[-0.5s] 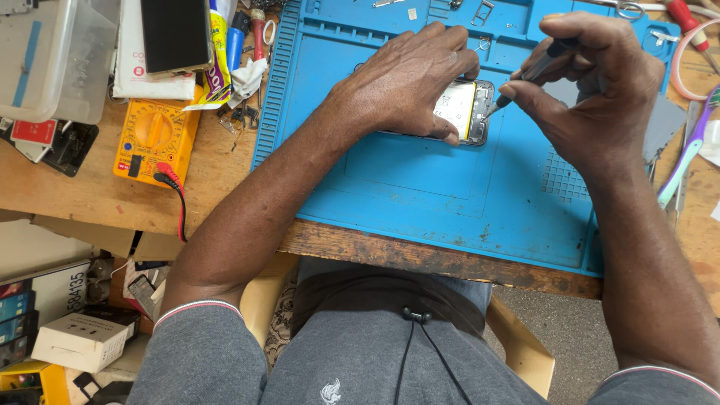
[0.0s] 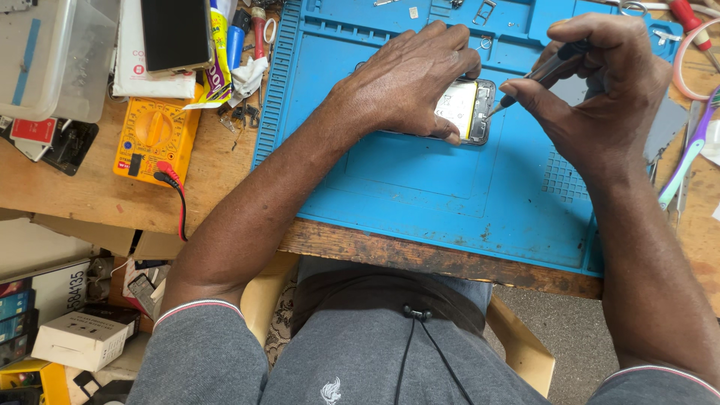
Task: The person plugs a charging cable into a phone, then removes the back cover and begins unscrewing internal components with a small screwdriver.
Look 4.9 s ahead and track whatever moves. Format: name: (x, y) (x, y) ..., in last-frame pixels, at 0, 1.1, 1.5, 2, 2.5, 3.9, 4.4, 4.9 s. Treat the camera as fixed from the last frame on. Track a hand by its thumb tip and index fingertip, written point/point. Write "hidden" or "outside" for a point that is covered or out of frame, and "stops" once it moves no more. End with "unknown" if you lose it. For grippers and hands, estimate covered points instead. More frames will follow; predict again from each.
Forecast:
small black and silver screwdriver: (536, 77) (524, 84) (521, 75) (536, 66) (530, 75) (553, 56) (587, 37) (568, 38)
left hand: (449, 149)/(466, 78) (490, 132)/(525, 57) (523, 111)/(546, 23) (510, 108)/(532, 25) (519, 118)/(534, 48) (482, 106)/(483, 98) (478, 92)/(479, 91) (457, 30)/(456, 30)
right hand: (519, 86)/(562, 45) (501, 94)/(522, 37) (511, 85)/(534, 35) (524, 83)/(539, 30) (518, 84)/(537, 33) (542, 75)/(579, 17) (583, 57)/(621, 15) (568, 59)/(596, 20)

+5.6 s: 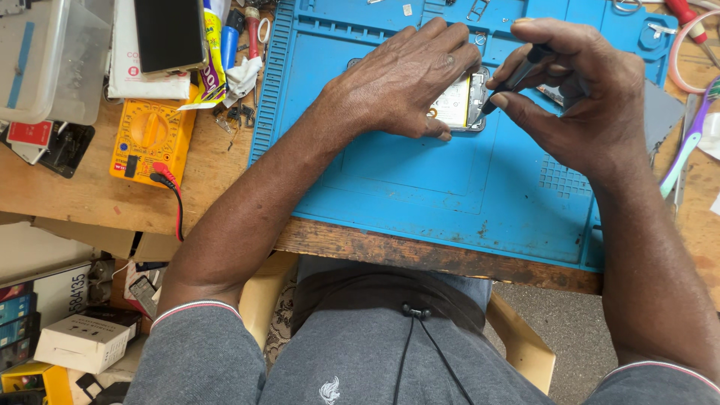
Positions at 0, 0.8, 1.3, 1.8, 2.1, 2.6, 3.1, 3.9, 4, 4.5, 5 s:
small black and silver screwdriver: (513, 81) (516, 91) (509, 85) (503, 77) (514, 89) (513, 86) (509, 92) (520, 83) (524, 80) (598, 40) (548, 124)
left hand: (439, 143)/(471, 68) (490, 129)/(523, 64) (506, 137)/(538, 45) (497, 118)/(534, 32) (496, 119)/(538, 36) (493, 130)/(524, 51) (471, 121)/(488, 78) (457, 141)/(466, 117) (460, 138)/(464, 120) (445, 38)/(442, 36) (434, 92)/(444, 57)
right hand: (497, 95)/(523, 37) (498, 106)/(506, 52) (497, 110)/(508, 51) (494, 105)/(518, 49) (507, 101)/(517, 62) (493, 109)/(514, 32) (498, 113)/(505, 44) (498, 111)/(537, 9) (501, 109)/(548, 7) (579, 62)/(617, 13) (529, 116)/(530, 69)

